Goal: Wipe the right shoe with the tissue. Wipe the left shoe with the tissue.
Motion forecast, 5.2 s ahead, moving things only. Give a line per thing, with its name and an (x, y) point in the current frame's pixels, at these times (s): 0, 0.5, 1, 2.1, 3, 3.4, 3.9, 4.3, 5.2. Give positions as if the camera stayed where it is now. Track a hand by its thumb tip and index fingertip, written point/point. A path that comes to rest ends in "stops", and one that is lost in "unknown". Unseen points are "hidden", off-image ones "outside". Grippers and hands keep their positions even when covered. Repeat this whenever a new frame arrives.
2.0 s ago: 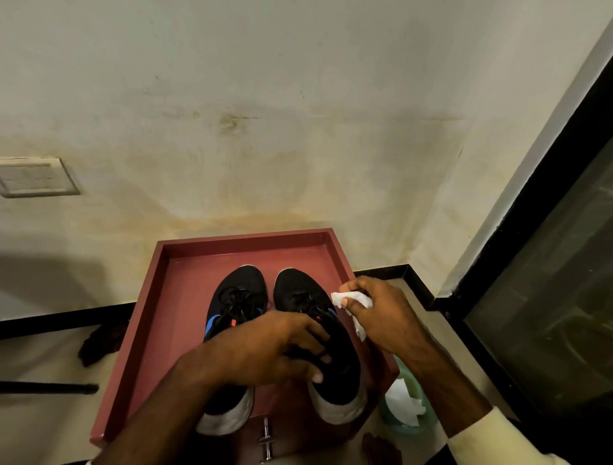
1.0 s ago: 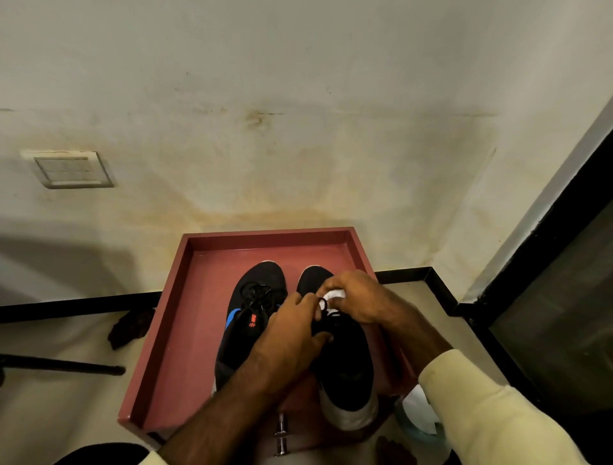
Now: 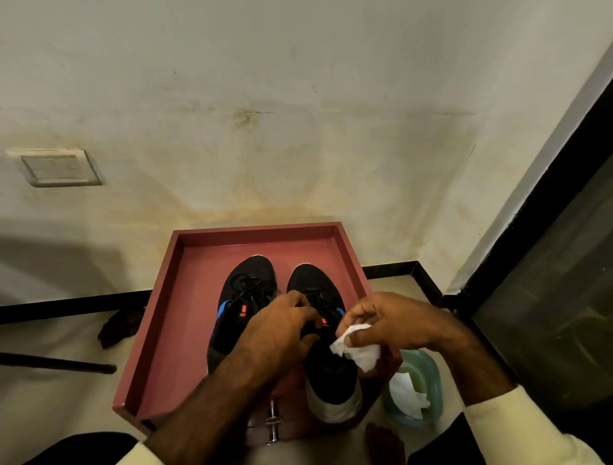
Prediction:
crumpled white tissue: (356, 347) hidden hidden (355, 321) (342, 295) (307, 291) (280, 294) (242, 294) (235, 271)
black sneaker with blue swoosh: (238, 321) (238, 321) (238, 321) (238, 321) (238, 321) (240, 332) (226, 317) (207, 313) (214, 313)
black sneaker with blue swoosh: (325, 343) (316, 340) (318, 340) (322, 339) (335, 329) (312, 330) stops
left hand: (320, 330)/(322, 313) (305, 328)/(314, 317) (298, 324)/(308, 319) (316, 307)/(312, 300) (306, 286)/(290, 294) (274, 322)/(242, 336) (231, 306)/(235, 308) (213, 307)/(217, 309) (196, 278)/(218, 305)
right hand: (345, 339)/(338, 335) (323, 314)/(318, 315) (322, 333)/(322, 313) (345, 308)/(337, 306) (346, 283)/(342, 271) (315, 281)/(302, 276) (287, 288)/(280, 276) (251, 283)/(245, 282) (236, 278)/(227, 262)

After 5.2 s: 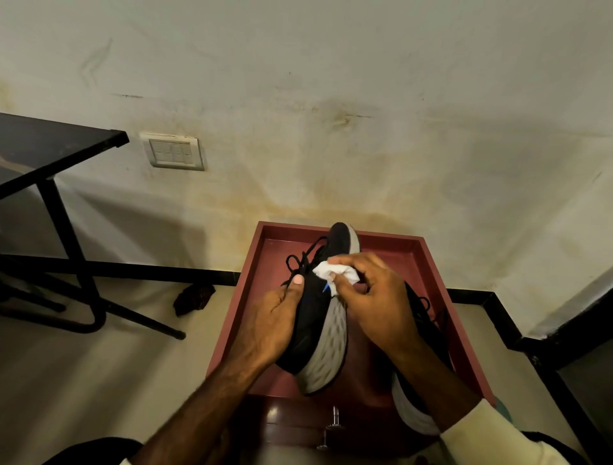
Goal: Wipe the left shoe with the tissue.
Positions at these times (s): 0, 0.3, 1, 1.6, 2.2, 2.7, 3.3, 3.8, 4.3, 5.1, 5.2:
crumpled white tissue: (335, 273) (330, 290) (336, 309) (349, 299) (373, 277) (395, 256) (395, 270) (427, 246) (423, 254) (393, 266) (388, 268)
black sneaker with blue swoosh: (317, 312) (324, 307) (340, 304) (334, 296) (337, 297) (344, 297) (349, 260) (350, 270) (347, 274) (342, 275) (339, 274)
left hand: (298, 273)/(310, 303) (303, 265)/(311, 303) (319, 264)/(319, 308) (313, 257)/(314, 300) (323, 258)/(312, 301) (341, 285)/(334, 304) (333, 298)/(321, 301) (331, 309)/(322, 308) (324, 317)/(325, 310) (320, 328)/(329, 312) (318, 327)/(326, 312)
right hand: (335, 280)/(329, 263) (334, 294)/(324, 277) (339, 317)/(327, 301) (358, 298)/(346, 284) (376, 277)/(370, 262) (398, 261)/(395, 244) (391, 271)/(390, 257) (430, 248)/(435, 235) (426, 256)/(428, 241) (393, 273)/(380, 254) (392, 277)/(377, 258)

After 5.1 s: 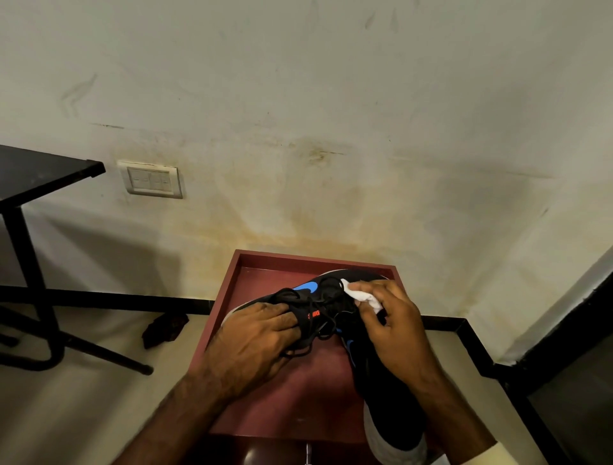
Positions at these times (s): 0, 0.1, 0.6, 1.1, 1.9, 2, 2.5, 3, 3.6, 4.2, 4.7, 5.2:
crumpled white tissue: (362, 296) (357, 299) (366, 293) (363, 294) (388, 285) (390, 282) (341, 299) (287, 357) (364, 283) (338, 297) (333, 289) (298, 324)
black sneaker with blue swoosh: (311, 307) (309, 306) (315, 308) (312, 307) (311, 307) (314, 315) (316, 313) (284, 293) (307, 310) (297, 350) (299, 357) (299, 366)
left hand: (291, 360)/(300, 344) (289, 359)/(298, 344) (295, 359)/(303, 344) (298, 349)/(307, 336) (299, 350)/(298, 337) (301, 338)/(297, 331) (307, 303)/(314, 295) (276, 273)/(282, 274) (333, 334)/(335, 300) (308, 272)/(315, 283) (289, 260)/(299, 291) (285, 262)/(302, 302)
right hand: (362, 304)/(349, 285) (361, 308)/(346, 289) (370, 301)/(357, 281) (376, 296)/(365, 279) (395, 293)/(385, 273) (394, 290)/(386, 271) (338, 308)/(328, 292) (307, 355)/(287, 342) (380, 298)/(368, 277) (359, 313)/(343, 287) (344, 311)/(334, 287) (313, 341)/(296, 320)

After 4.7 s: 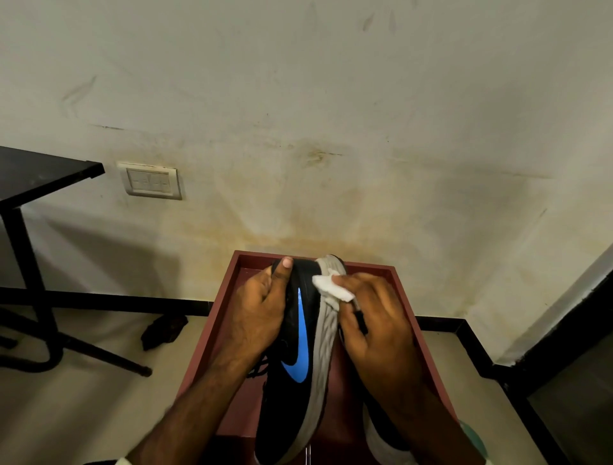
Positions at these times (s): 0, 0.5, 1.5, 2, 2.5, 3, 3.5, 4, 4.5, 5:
crumpled white tissue: (331, 289) (296, 323) (299, 326) (312, 304) (326, 335) (320, 352) (326, 328) (323, 332) (331, 314) (339, 303)
black sneaker with blue swoosh: (298, 357) (298, 366) (298, 361) (300, 366) (292, 355) (288, 344) (291, 352) (288, 349) (298, 349) (305, 347)
left hand: (287, 260)/(297, 291) (283, 262)/(300, 302) (277, 261)/(298, 282) (289, 267)/(305, 297) (278, 256)/(292, 288) (265, 249)/(278, 284) (315, 278)/(299, 271) (304, 275)/(298, 271) (309, 275)/(306, 267) (314, 275)/(312, 268)
right hand: (342, 311)/(333, 286) (311, 340)/(294, 320) (312, 335)/(296, 319) (319, 320)/(306, 301) (327, 340)/(316, 331) (323, 349)/(313, 342) (327, 330)/(316, 319) (326, 330)/(315, 322) (337, 320)/(327, 308) (342, 316)/(332, 303)

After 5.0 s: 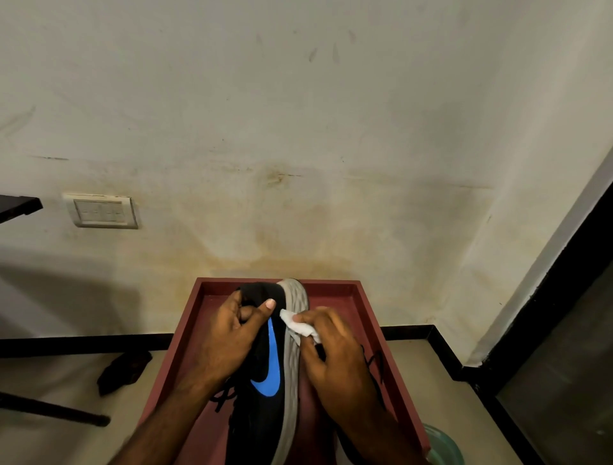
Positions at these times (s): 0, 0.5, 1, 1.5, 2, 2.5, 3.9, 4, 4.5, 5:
crumpled white tissue: (299, 326) (284, 355) (282, 373) (260, 394) (279, 385) (290, 407) (249, 425) (246, 435) (245, 454) (247, 462)
black sneaker with blue swoosh: (265, 376) (257, 367) (243, 361) (246, 359) (242, 359) (239, 373) (252, 386) stops
left hand: (272, 300)/(270, 292) (256, 289)/(255, 287) (230, 277)/(230, 277) (230, 278)/(228, 279) (204, 283)/(207, 298) (204, 296)/(204, 308) (271, 342)/(248, 340) (272, 344)/(250, 338) (272, 347)/(252, 348) (268, 346)/(246, 351)
right hand: (302, 339)/(292, 326) (289, 362)/(274, 352) (287, 372)/(274, 365) (281, 390)/(257, 384) (290, 376)/(272, 369) (289, 399)/(279, 401) (266, 415)/(253, 410) (262, 432)/(254, 427) (261, 444)/(252, 435) (259, 449)/(242, 446)

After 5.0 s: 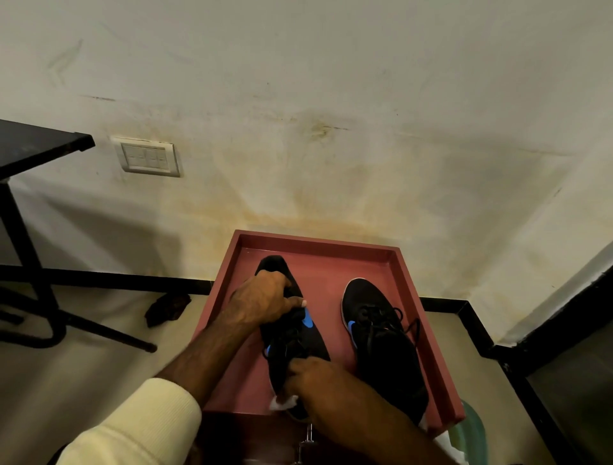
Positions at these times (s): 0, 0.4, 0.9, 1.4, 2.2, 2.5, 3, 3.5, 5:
crumpled white tissue: (284, 403) (303, 359) (312, 323) (327, 326) (347, 291) (343, 299) (364, 287) (375, 291) (304, 326)
black sneaker with blue swoosh: (291, 337) (289, 341) (289, 345) (286, 350) (281, 351) (281, 339) (302, 325) (291, 287) (291, 356)
left hand: (305, 301)/(283, 303) (305, 301)/(284, 302) (309, 300)/(298, 303) (312, 298)/(293, 311) (322, 298)/(329, 286) (323, 298)/(335, 274) (324, 307)/(351, 282) (325, 302)/(351, 289) (286, 306)/(282, 307)
right hand: (296, 393)/(278, 388) (319, 366)/(302, 362) (323, 321)/(313, 318) (337, 322)/(329, 322) (351, 301)/(342, 289) (349, 302)/(338, 291) (373, 292)/(366, 277) (374, 298)/(367, 282) (309, 330)/(298, 320)

